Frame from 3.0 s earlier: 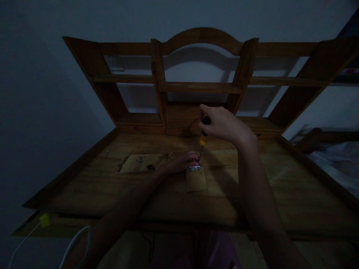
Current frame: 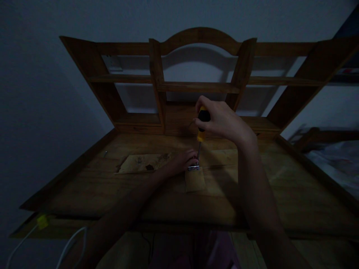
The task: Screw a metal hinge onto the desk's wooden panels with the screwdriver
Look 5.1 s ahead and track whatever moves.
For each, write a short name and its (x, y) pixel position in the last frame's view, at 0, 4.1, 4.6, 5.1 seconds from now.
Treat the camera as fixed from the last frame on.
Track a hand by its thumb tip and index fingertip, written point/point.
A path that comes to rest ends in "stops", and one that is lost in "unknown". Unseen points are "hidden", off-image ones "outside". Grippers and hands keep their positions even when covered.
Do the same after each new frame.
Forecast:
yellow and black screwdriver: (201, 134) (244, 179) (250, 179) (239, 130)
small wooden panel with metal hinge: (195, 179) (193, 171) (196, 158) (198, 157)
left hand: (198, 160)/(198, 163) (196, 162)/(192, 156) (201, 151)/(199, 148) (200, 150)/(198, 147)
right hand: (199, 120)/(195, 111) (271, 183)/(267, 184) (277, 185)/(271, 185) (241, 126)/(257, 126)

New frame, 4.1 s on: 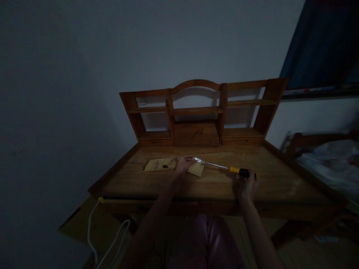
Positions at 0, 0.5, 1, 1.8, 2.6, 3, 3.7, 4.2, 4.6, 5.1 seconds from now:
yellow and black screwdriver: (233, 170) (236, 170) (223, 136) (207, 142) (205, 143) stops
small wooden panel with metal hinge: (196, 168) (198, 160) (199, 159) (191, 149) stops
left hand: (198, 161)/(194, 158) (201, 154)/(200, 152) (200, 153)/(199, 152) (189, 143)/(188, 142) stops
right hand: (249, 169)/(250, 172) (252, 169)/(252, 172) (223, 132)/(235, 132) (207, 145)/(209, 140) (205, 146)/(207, 141) stops

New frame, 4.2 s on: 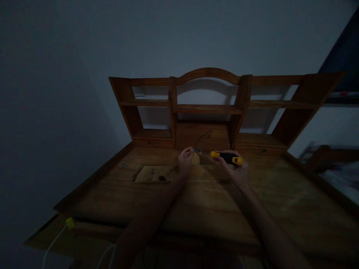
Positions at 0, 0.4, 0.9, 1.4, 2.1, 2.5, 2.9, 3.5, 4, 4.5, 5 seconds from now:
yellow and black screwdriver: (220, 156) (220, 156) (219, 157) (221, 154) (218, 155) (218, 155) (217, 154) (218, 155) (217, 155) (219, 155) (210, 154)
small wooden panel with metal hinge: (195, 158) (196, 158) (195, 158) (194, 157) (195, 158) (195, 158) (195, 158) (195, 158) (195, 158) (194, 158) (185, 151)
left hand: (195, 150)/(193, 148) (195, 150)/(193, 148) (194, 150)/(193, 148) (192, 150)/(190, 148) (193, 150)/(190, 149) (193, 150)/(191, 148) (193, 150)/(191, 148) (193, 150)/(190, 148) (193, 150)/(191, 148) (194, 149)/(191, 148) (184, 145)/(182, 142)
right hand: (219, 159)/(222, 153) (220, 159)/(222, 153) (218, 160)/(225, 153) (222, 157)/(230, 153) (218, 159)/(226, 153) (218, 159)/(225, 153) (218, 159)/(226, 153) (218, 159)/(225, 153) (218, 159)/(225, 153) (219, 159)/(227, 150) (213, 160)/(218, 155)

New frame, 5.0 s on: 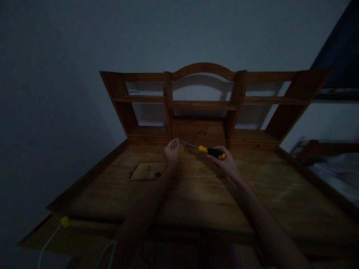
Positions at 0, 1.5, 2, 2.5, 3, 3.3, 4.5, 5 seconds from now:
yellow and black screwdriver: (206, 150) (215, 138) (207, 137) (220, 151) (210, 156) (211, 155) (220, 153) (220, 153)
small wooden panel with metal hinge: (181, 148) (194, 155) (191, 153) (190, 150) (194, 152) stops
left hand: (180, 142)/(179, 139) (192, 147)/(190, 145) (189, 147)/(186, 146) (187, 145)/(184, 143) (192, 147)/(191, 143) (191, 147)/(190, 143) stops
right hand: (209, 155)/(213, 151) (219, 137)/(223, 131) (211, 140)/(211, 133) (223, 152)/(227, 152) (215, 161)/(212, 155) (214, 157)/(211, 156) unknown

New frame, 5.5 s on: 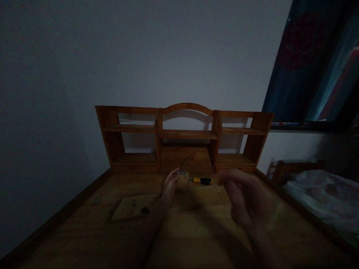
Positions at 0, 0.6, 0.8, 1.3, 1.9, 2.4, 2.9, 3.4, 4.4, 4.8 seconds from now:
small wooden panel with metal hinge: (183, 180) (188, 191) (188, 190) (191, 189) (190, 191) (192, 191) stops
left hand: (179, 175)/(178, 170) (188, 181)/(185, 174) (188, 180)/(184, 174) (191, 180)/(192, 178) (187, 181)/(190, 181) stops
right hand: (220, 183)/(216, 175) (191, 192)/(191, 173) (192, 193)/(190, 178) (193, 192)/(193, 175) (191, 194)/(192, 179) (193, 190)/(193, 180) (195, 186)/(194, 179) stops

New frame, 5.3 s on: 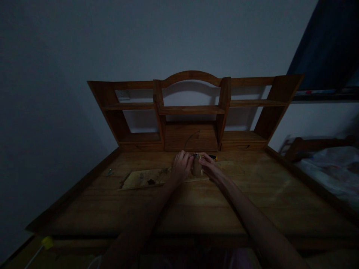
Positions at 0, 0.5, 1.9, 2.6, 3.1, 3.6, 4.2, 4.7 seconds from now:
left hand: (192, 158)/(192, 161) (192, 158)/(191, 162) (123, 161)/(123, 161) (176, 152)/(176, 153) (194, 160)/(196, 158) (192, 159)/(194, 158) (189, 158)/(193, 161) (193, 160)/(194, 159)
right hand: (199, 161)/(198, 156) (198, 162)/(197, 157) (203, 157)/(202, 153) (200, 159)/(200, 154) (197, 164)/(198, 154) (196, 166)/(196, 154) (194, 169)/(194, 158) (196, 166)/(196, 156)

